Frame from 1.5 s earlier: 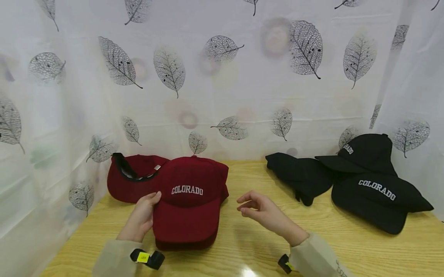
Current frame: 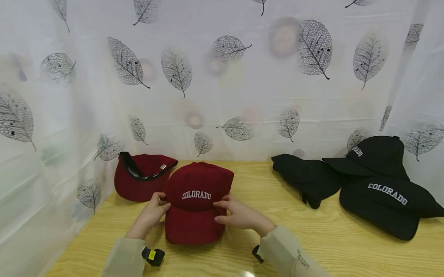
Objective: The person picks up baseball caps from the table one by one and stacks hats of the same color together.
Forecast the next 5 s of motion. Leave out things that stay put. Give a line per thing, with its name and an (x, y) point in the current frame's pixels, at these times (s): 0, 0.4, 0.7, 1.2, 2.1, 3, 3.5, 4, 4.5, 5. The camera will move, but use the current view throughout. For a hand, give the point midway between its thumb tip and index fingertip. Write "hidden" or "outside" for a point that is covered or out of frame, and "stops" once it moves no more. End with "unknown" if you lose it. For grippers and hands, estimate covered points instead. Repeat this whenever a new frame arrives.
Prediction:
red Colorado baseball cap: (197, 202) (203, 205) (215, 210) (217, 210) (221, 218) (225, 220) (220, 219) (223, 217) (223, 220) (223, 224)
left hand: (167, 200) (173, 205) (182, 210) (187, 182) (194, 188) (193, 195) (190, 193) (191, 197) (195, 191) (196, 189)
right hand: (214, 213) (220, 218) (233, 222) (251, 175) (247, 182) (248, 184) (252, 195) (252, 198) (249, 191) (248, 194)

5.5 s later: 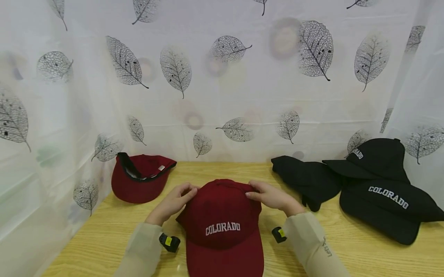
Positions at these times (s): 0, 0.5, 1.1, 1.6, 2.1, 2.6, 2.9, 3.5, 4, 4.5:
red Colorado baseball cap: (223, 229) (222, 226) (225, 229) (223, 230) (223, 230) (224, 232) (224, 233) (224, 231) (224, 232) (213, 213)
left hand: (197, 194) (194, 190) (221, 207) (219, 204) (219, 206) (221, 216) (222, 215) (203, 216) (191, 254) (191, 224)
right hand: (247, 195) (247, 196) (247, 199) (223, 207) (223, 209) (224, 218) (224, 217) (234, 209) (253, 242) (238, 227)

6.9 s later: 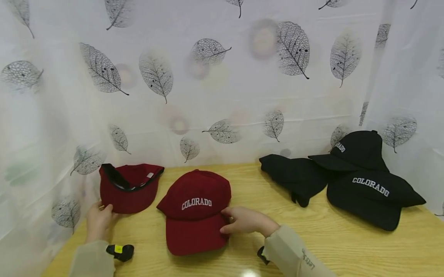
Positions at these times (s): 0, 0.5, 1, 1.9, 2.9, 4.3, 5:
red Colorado baseball cap: (130, 188) (124, 191) (126, 173) (189, 155) (209, 172) (201, 185) (195, 193)
left hand: (103, 203) (88, 196) (93, 181) (163, 186) (197, 205) (168, 185) (167, 193)
right hand: (220, 223) (220, 222) (227, 217) (220, 170) (231, 167) (230, 179) (221, 197)

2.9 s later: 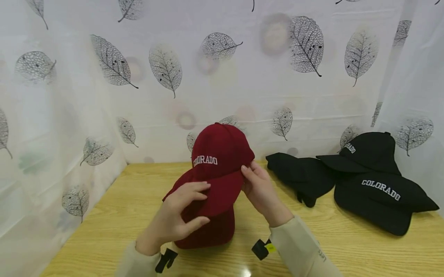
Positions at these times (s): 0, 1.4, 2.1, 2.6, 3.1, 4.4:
red Colorado baseball cap: (217, 168) (208, 180) (201, 188) (203, 194) (203, 200) (201, 205)
left hand: (204, 200) (175, 179) (174, 187) (177, 194) (179, 200) (179, 211)
right hand: (239, 163) (237, 175) (227, 193) (227, 199) (227, 205) (227, 212)

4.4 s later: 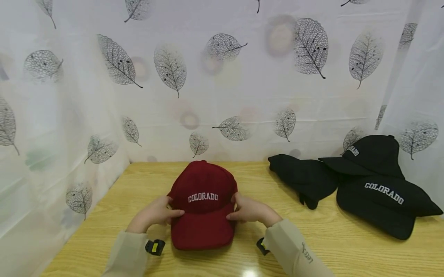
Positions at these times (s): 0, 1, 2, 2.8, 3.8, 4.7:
red Colorado baseball cap: (203, 205) (202, 208) (203, 208) (202, 208) (202, 208) (192, 202)
left hand: (181, 211) (194, 195) (195, 200) (180, 204) (179, 206) (171, 209)
right hand: (229, 212) (213, 194) (212, 199) (221, 189) (230, 183) (218, 209)

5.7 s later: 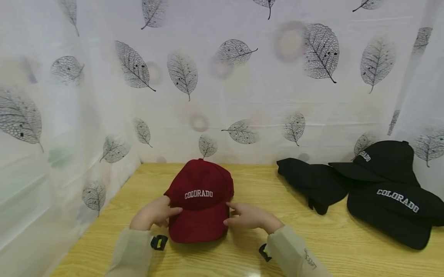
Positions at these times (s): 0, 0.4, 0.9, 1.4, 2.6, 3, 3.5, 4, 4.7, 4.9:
black baseball cap: (314, 182) (314, 182) (314, 182) (314, 182) (301, 180) (272, 187) (270, 199) (274, 209) (284, 222) (286, 226)
left hand: (177, 213) (184, 205) (216, 196) (244, 192) (253, 192) (265, 200) (263, 190) (260, 180) (272, 200) (274, 203)
right hand: (224, 212) (245, 202) (280, 195) (310, 191) (298, 194) (281, 199) (270, 218) (294, 185) (298, 175) (295, 177)

